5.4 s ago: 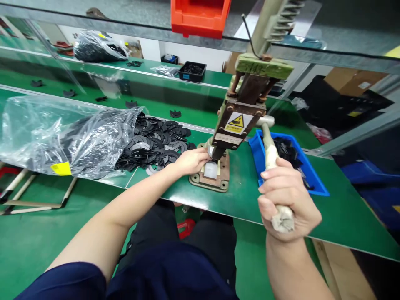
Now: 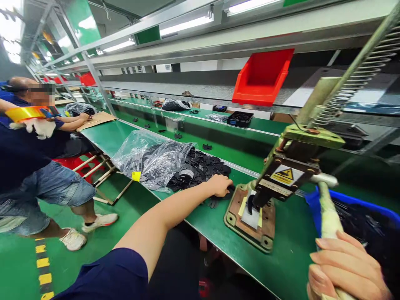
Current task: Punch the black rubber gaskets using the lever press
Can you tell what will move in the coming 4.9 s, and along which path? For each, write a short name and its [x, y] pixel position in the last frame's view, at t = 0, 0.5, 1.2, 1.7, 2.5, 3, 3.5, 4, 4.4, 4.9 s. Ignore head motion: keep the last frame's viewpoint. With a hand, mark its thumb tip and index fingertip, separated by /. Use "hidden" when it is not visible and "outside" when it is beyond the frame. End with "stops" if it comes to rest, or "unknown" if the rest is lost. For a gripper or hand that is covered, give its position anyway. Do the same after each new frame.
tape-wrapped press lever: [330, 223] [340, 239] [346, 243] [342, 239] [336, 237] [331, 233] [320, 226] [321, 226] [322, 227] [317, 223]
curved black rubber gasket: hidden hidden [234, 190] [234, 185] [230, 199] [246, 195] [241, 198] stops
left hand: [230, 193]/[232, 186] [232, 205]/[235, 197] [226, 197]/[228, 200] [236, 185]/[229, 179] [236, 198]/[227, 197] [251, 196]/[243, 198] [248, 202]/[240, 201] stops
right hand: [305, 260]/[316, 273] [313, 270]/[316, 278] [311, 272]/[318, 282] [309, 270]/[317, 281] [313, 272]/[316, 280] [315, 271]/[316, 278] [313, 268]/[325, 285] [316, 269]/[333, 293] [314, 267]/[333, 294] [319, 261]/[321, 268]

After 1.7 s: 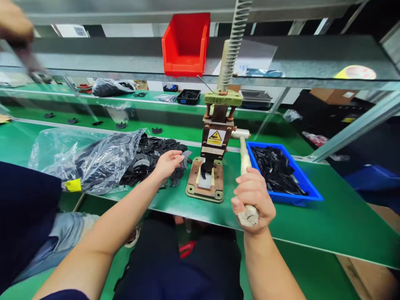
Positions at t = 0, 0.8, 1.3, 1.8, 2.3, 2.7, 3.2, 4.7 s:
tape-wrapped press lever: [246, 168] [243, 169] [242, 167] [238, 166] [239, 165] [239, 166] [235, 164] [276, 123]
curved black rubber gasket: [204, 171] [204, 171] [204, 171] [204, 171] [202, 172] [202, 171] [201, 172] [185, 198]
curved black rubber gasket: [185, 157] [181, 171] [195, 162] [193, 166] [194, 167] [194, 167] [193, 167] [173, 195]
left hand: [186, 157]/[182, 154] [187, 168]/[182, 170] [201, 162]/[196, 166] [201, 168]/[195, 169] [201, 168]/[196, 169] [202, 170]/[195, 170] [203, 169]/[196, 170] [187, 194]/[181, 195]
right hand: [232, 198]/[236, 203] [233, 198]/[236, 203] [233, 197]/[236, 201] [231, 195]/[242, 203] [233, 196]/[246, 205] [232, 194]/[246, 206] [234, 189]/[238, 193] [188, 201]/[188, 200]

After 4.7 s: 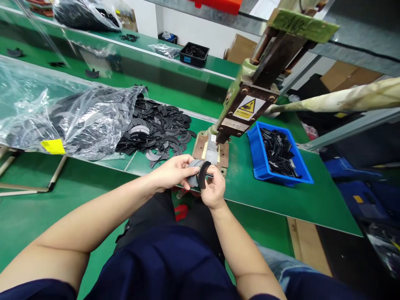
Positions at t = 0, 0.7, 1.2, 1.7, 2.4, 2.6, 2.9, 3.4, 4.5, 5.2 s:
tape-wrapped press lever: [334, 100] [334, 100] [334, 100] [334, 100] [334, 100] [334, 100] [334, 100] [334, 100] outside [279, 149]
curved black rubber gasket: [203, 174] [194, 165] [195, 145] [199, 127] [207, 97] stops
curved black rubber gasket: [194, 171] [189, 169] [196, 144] [201, 125] [207, 97] stops
thin black strip: hidden hidden hidden hidden hidden [281, 161] [295, 158] [219, 179] [214, 149] hidden
left hand: [206, 170]/[195, 170] [193, 168]/[184, 170] [197, 144]/[189, 149] unknown
right hand: [200, 176]/[200, 175] [196, 175]/[195, 171] [218, 171]/[220, 162] [278, 160]/[278, 156] [268, 163]/[271, 161] [279, 162]/[281, 161] [295, 160]/[292, 155] [224, 185]/[232, 178] unknown

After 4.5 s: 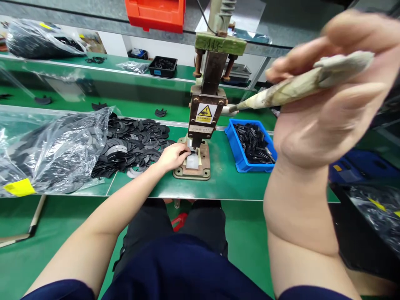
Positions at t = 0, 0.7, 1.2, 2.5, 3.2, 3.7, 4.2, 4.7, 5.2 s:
tape-wrapped press lever: [294, 87] [236, 143] stops
curved black rubber gasket: hidden hidden [172, 140] [170, 141] [177, 169] [171, 166] [187, 146] [188, 146] [191, 150]
left hand: [190, 153]/[190, 153] [179, 143]/[181, 142] [172, 145]/[173, 137] [175, 141]/[174, 141] [170, 171]/[177, 168] [170, 170]/[174, 165] [194, 150]/[187, 147] [194, 153]/[191, 147] [187, 143]/[185, 141]
right hand: [352, 84]/[328, 28] [227, 178]/[231, 182] stops

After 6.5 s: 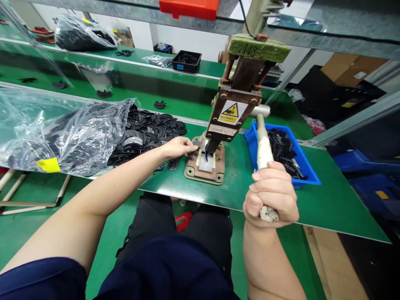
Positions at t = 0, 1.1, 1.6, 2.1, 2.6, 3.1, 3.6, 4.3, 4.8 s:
tape-wrapped press lever: [265, 153] [266, 156] [266, 155] [340, 89] [330, 94] stops
curved black rubber gasket: [207, 152] [207, 152] [206, 152] [195, 158] [187, 189] [184, 191] [182, 195] [189, 108] [184, 113]
curved black rubber gasket: [195, 147] [200, 148] [198, 149] [179, 158] [162, 187] [167, 193] [175, 198] [189, 108] [184, 113]
left hand: [199, 150]/[191, 149] [205, 151]/[196, 149] [206, 153]/[198, 151] [199, 155]/[189, 157] [191, 181]/[180, 181] [192, 180]/[184, 180] [191, 183]/[185, 176] [190, 108]/[186, 109] [188, 155]/[185, 167]
right hand: [251, 194]/[254, 198] [253, 195]/[256, 202] [253, 195]/[254, 202] [314, 133]/outside [188, 184]/[191, 184] [194, 191]/[193, 185] [196, 192]/[194, 187] [265, 192]/[265, 186] [263, 163]/[269, 159]

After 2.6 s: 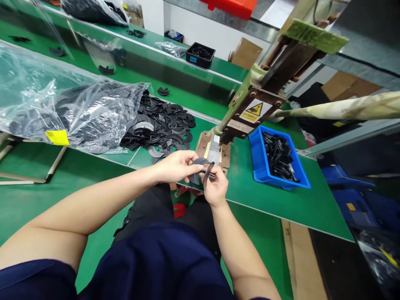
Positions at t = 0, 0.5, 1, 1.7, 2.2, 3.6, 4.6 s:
tape-wrapped press lever: [341, 109] [341, 109] [341, 109] [341, 109] [341, 109] [341, 109] [380, 105]
curved black rubber gasket: [208, 174] [206, 175] [208, 178] [205, 101] [211, 104] stops
curved black rubber gasket: [198, 167] [200, 173] [210, 177] [205, 101] [211, 104] stops
thin black strip: hidden hidden hidden hidden [271, 163] [217, 181] [214, 147]
left hand: [207, 169]/[195, 169] [207, 168]/[197, 168] [206, 171]/[199, 165] [204, 102]/[199, 102] [201, 146]/[195, 157] [212, 190]/[218, 180] [210, 146]/[210, 146]
right hand: [201, 172]/[203, 173] [206, 179]/[206, 174] [208, 180]/[207, 175] [266, 188]/[266, 183] [264, 163]/[269, 160] [221, 187]/[222, 182] outside

